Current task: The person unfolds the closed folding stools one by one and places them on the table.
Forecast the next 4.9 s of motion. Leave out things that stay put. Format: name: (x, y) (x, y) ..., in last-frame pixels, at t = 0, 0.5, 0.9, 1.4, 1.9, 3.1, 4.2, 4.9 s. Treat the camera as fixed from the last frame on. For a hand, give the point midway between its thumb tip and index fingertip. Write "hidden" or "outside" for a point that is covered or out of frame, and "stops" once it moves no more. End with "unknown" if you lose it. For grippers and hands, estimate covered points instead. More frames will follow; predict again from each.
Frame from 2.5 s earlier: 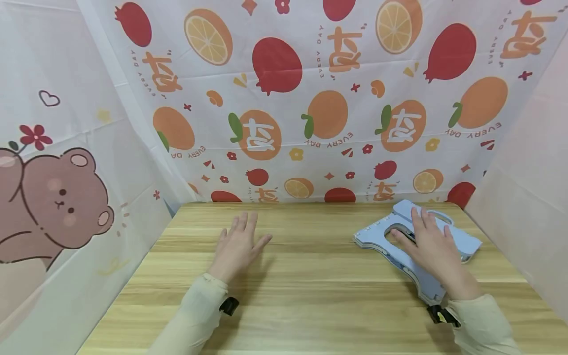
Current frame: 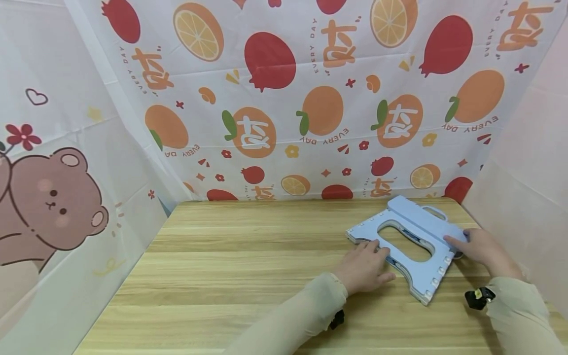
light blue folding stool: (410, 245) (399, 246) (386, 246) (366, 249) (346, 252) (329, 255) (340, 232) (332, 228)
left hand: (379, 265) (369, 265) (355, 263) (333, 259) (307, 262) (310, 298) (316, 282) (319, 277)
right hand: (444, 236) (433, 240) (422, 242) (403, 250) (387, 262) (367, 265) (373, 232) (340, 234)

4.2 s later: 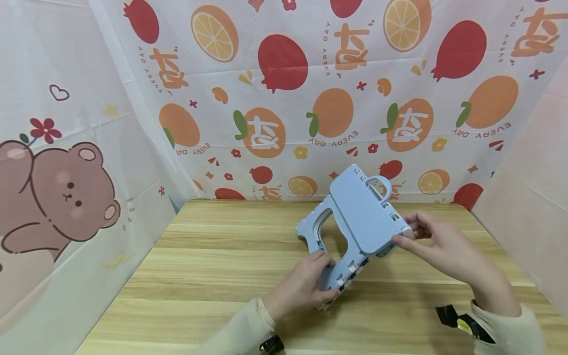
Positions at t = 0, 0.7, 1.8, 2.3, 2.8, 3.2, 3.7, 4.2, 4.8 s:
left hand: (323, 282) (326, 278) (323, 272) (312, 274) (301, 278) (298, 279) (297, 279) (296, 271) (299, 197)
right hand: (382, 234) (349, 235) (331, 264) (342, 265) (351, 267) (353, 266) (354, 265) (353, 263) (363, 212)

